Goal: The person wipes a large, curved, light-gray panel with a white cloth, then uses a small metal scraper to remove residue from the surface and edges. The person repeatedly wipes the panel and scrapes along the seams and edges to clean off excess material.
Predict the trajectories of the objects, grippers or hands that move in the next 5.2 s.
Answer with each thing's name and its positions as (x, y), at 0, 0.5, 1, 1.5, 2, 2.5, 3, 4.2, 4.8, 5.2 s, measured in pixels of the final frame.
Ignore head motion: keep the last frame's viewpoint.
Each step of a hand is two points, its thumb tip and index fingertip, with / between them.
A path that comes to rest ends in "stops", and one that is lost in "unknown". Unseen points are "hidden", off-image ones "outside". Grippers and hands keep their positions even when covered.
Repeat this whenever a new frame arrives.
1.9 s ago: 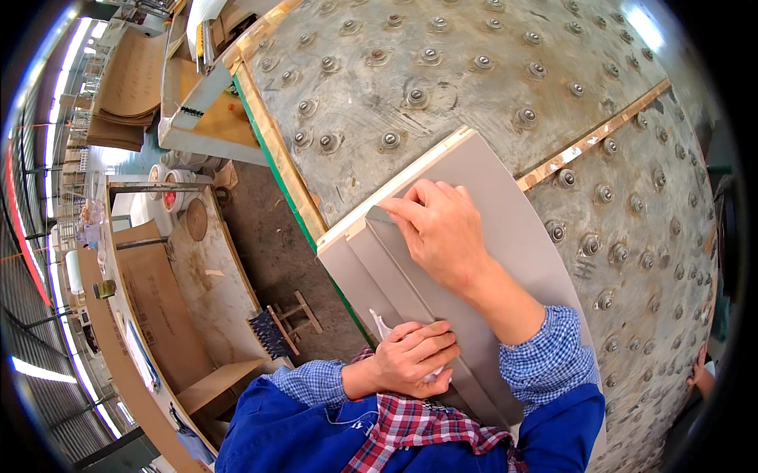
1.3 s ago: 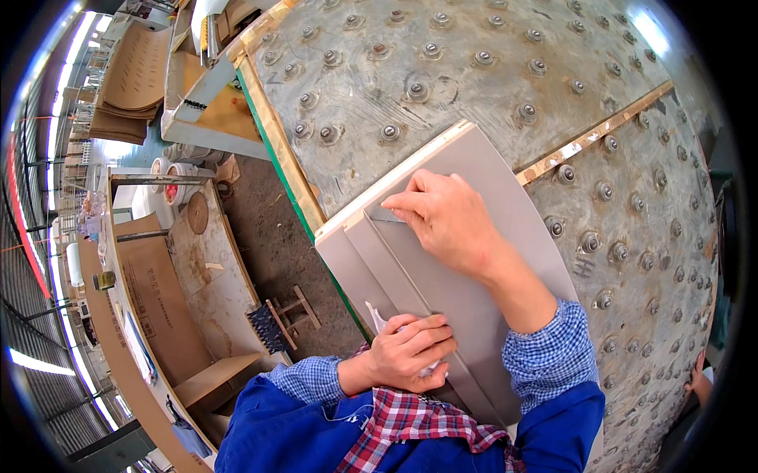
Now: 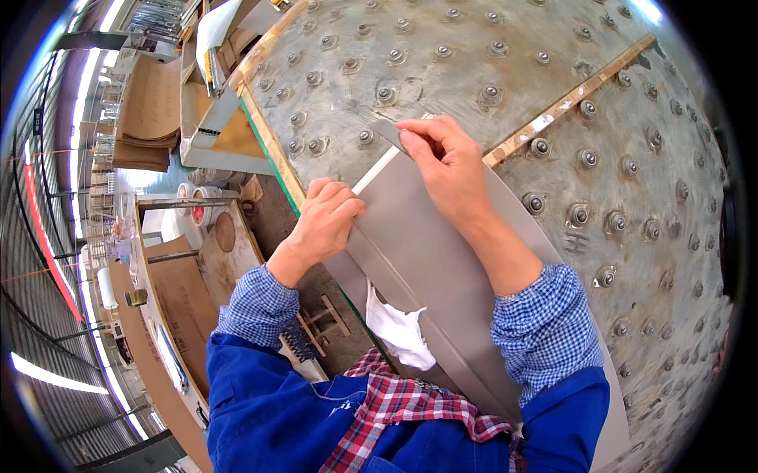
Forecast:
small metal scraper blade: (388, 131) (386, 132) (385, 133) (384, 133) (394, 120) (399, 115) (452, 82) (447, 265) (434, 286) (444, 296)
white cloth: (398, 331) (398, 331) (398, 331) (398, 331) (398, 331) (398, 331) (398, 331) (436, 366) (428, 378) (428, 376)
thin pale strip of excess trim: hidden hidden (379, 249) (379, 249) (378, 252) (372, 241) (437, 173) (479, 169) stops
left hand: (351, 215)/(361, 211) (352, 216)/(361, 214) (342, 220)/(349, 203) (347, 217)/(346, 195) (347, 210)/(355, 166) (362, 212)/(360, 183) (405, 156)/(380, 146) (434, 368)/(438, 347) (425, 379)/(427, 360) (422, 378)/(427, 358)
right hand: (408, 135)/(401, 128) (406, 135)/(399, 128) (405, 136)/(398, 129) (403, 136)/(398, 129) (414, 125)/(406, 118) (419, 116)/(411, 108) (468, 92)/(462, 82) (465, 272)/(466, 262) (454, 295)/(450, 289) (463, 297)/(458, 295)

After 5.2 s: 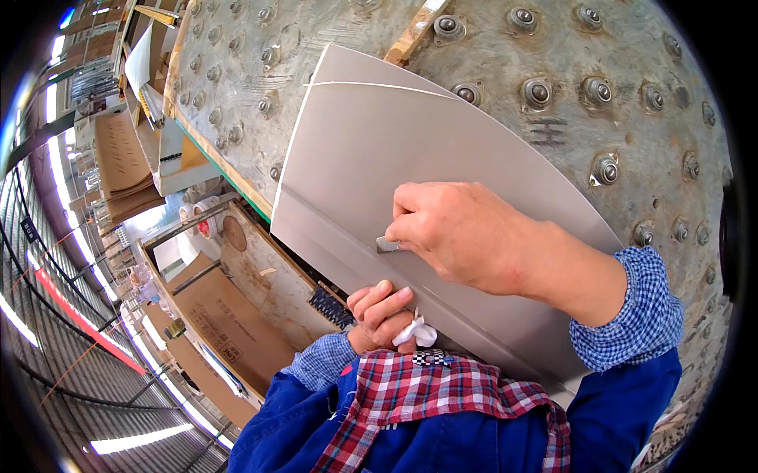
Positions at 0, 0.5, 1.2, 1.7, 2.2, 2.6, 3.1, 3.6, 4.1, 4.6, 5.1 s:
small metal scraper blade: (390, 245) (379, 233) (380, 232) (393, 248) (387, 243) (383, 152) (469, 84) (518, 77) (494, 37) (568, 254) (411, 267)
white cloth: (417, 332) (419, 332) (419, 332) (419, 332) (420, 333) (423, 325) (431, 245) (389, 223) (312, 160) (552, 384) hidden
left hand: (409, 338)/(411, 313) (412, 332)/(410, 313) (414, 331)/(412, 315) (414, 329)/(411, 315) (416, 330)/(412, 314) (422, 320)/(417, 304) (458, 295)/(470, 281) (412, 277)/(415, 270) (355, 165)/(345, 158) (520, 400)/(532, 397) (538, 417)/(557, 415)
right hand: (413, 241)/(410, 239) (401, 232)/(393, 225) (408, 231)/(400, 226) (418, 241)/(409, 235) (424, 241)/(410, 240) (418, 143)/(405, 137) (492, 88)/(482, 76) (528, 93)/(541, 70) (507, 58)/(519, 44) (588, 289)/(599, 250) (434, 273)/(436, 258)

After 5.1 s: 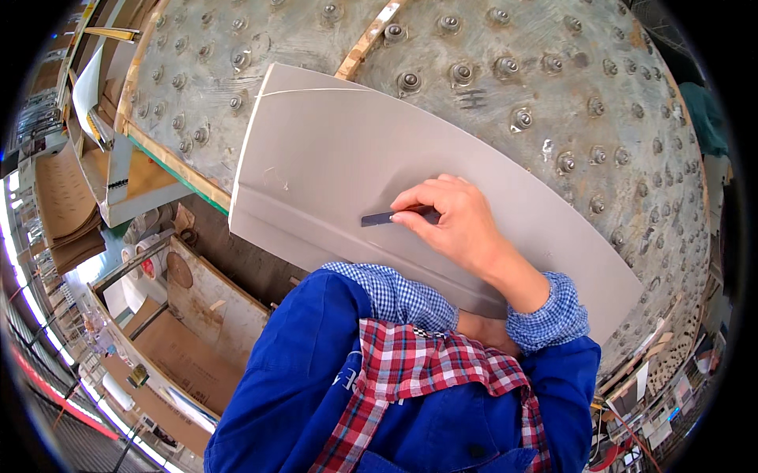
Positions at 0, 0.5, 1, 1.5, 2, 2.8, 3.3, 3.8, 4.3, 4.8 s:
small metal scraper blade: (381, 219) (370, 222) (386, 229) (378, 225) (383, 227) (379, 224) (404, 237) (452, 251) (470, 259) (591, 226)
white cloth: hidden hidden hidden hidden hidden hidden hidden (541, 337) (541, 338) (503, 271)
left hand: (528, 355)/(545, 350) (517, 354)/(534, 345) (519, 354)/(532, 346) (518, 354)/(530, 344) (517, 357)/(531, 348) (521, 360)/(535, 355) (525, 360)/(529, 355) (516, 365)/(525, 357) (515, 364)/(529, 354) (491, 305)/(502, 292)
right hand: (402, 219)/(402, 206) (390, 219)/(384, 214) (408, 224)/(399, 220) (400, 219)/(394, 218) (406, 220)/(400, 219) (400, 224)/(393, 215) (427, 234)/(419, 230) (472, 244)/(466, 245) (490, 251)/(483, 246) (598, 242)/(602, 231)

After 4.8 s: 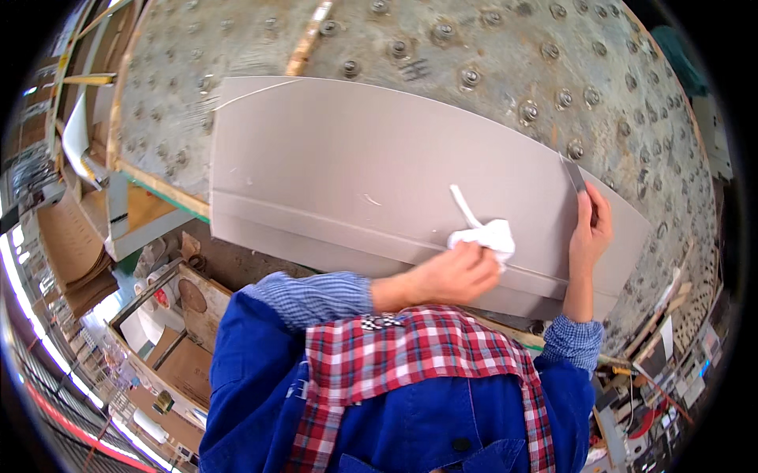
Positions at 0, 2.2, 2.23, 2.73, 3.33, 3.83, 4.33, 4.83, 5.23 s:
small metal scraper blade: (574, 176) (311, 188) (312, 187) (325, 195) (294, 186) (321, 193) (354, 193) (277, 179) (292, 185)
white cloth: (487, 238) (229, 139) stops
left hand: (480, 276)/(489, 260) (234, 162)/(229, 169) stops
right hand: (585, 192)/(587, 179) (331, 185)/(322, 178) (331, 185)/(322, 179) (338, 187)/(331, 184) (316, 180)/(311, 183) (345, 184)/(334, 186) (381, 182)/(369, 184) (298, 176)/(291, 172) (313, 176)/(307, 180)

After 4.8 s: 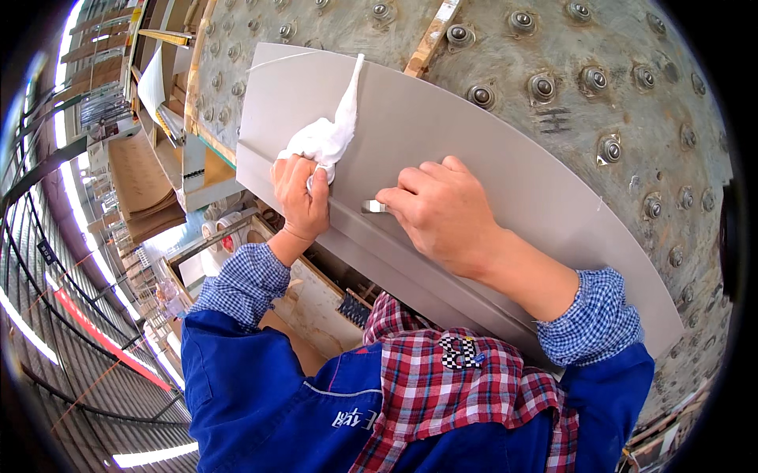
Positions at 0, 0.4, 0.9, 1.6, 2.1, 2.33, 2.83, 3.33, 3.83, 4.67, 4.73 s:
small metal scraper blade: (377, 207) (392, 218) (388, 207) (411, 225) (387, 216) (395, 218) (460, 143) (598, 113) (584, 116) (569, 92) (584, 99)
white cloth: (323, 141) (322, 141) (321, 141) (318, 138) (316, 134) (315, 134) (330, 135) (540, 311) (202, 186) (421, 230) (434, 231)
left hand: (323, 172)/(317, 177) (323, 172)/(317, 176) (323, 171)/(317, 176) (322, 171)/(315, 172) (322, 170)/(316, 168) (323, 170)/(315, 168) (324, 174)/(316, 166) (507, 321)/(501, 317) (200, 177)/(206, 180) (477, 288)/(467, 283) (484, 289)/(473, 286)
right hand: (400, 209)/(393, 202) (417, 214)/(410, 216) (412, 205)/(405, 203) (427, 214)/(421, 213) (409, 213)/(401, 210) (412, 211)/(405, 209) (510, 155)/(498, 144) (619, 135)/(618, 119) (607, 134)/(603, 119) (590, 115)/(588, 100) (603, 119)/(600, 103)

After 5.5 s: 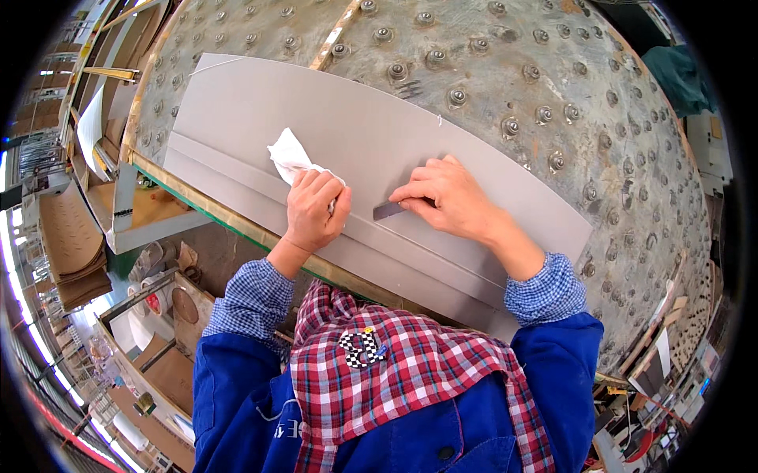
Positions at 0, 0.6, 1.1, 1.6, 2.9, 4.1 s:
small metal scraper blade: (388, 209) (384, 204) (417, 215) (391, 209) (442, 204) (436, 193)
white cloth: (296, 163) (297, 160) (296, 160) (296, 161) (321, 173) (309, 177)
left hand: (346, 190)/(338, 196) (341, 190)/(336, 195) (339, 191)/(333, 197) (341, 191)/(333, 196) (361, 209)/(358, 198) (344, 217)/(345, 213)
right hand: (406, 205)/(401, 202) (401, 200)/(393, 197) (423, 201)/(417, 202) (407, 204)/(400, 202) (458, 220)/(457, 206) (442, 209)/(448, 210)

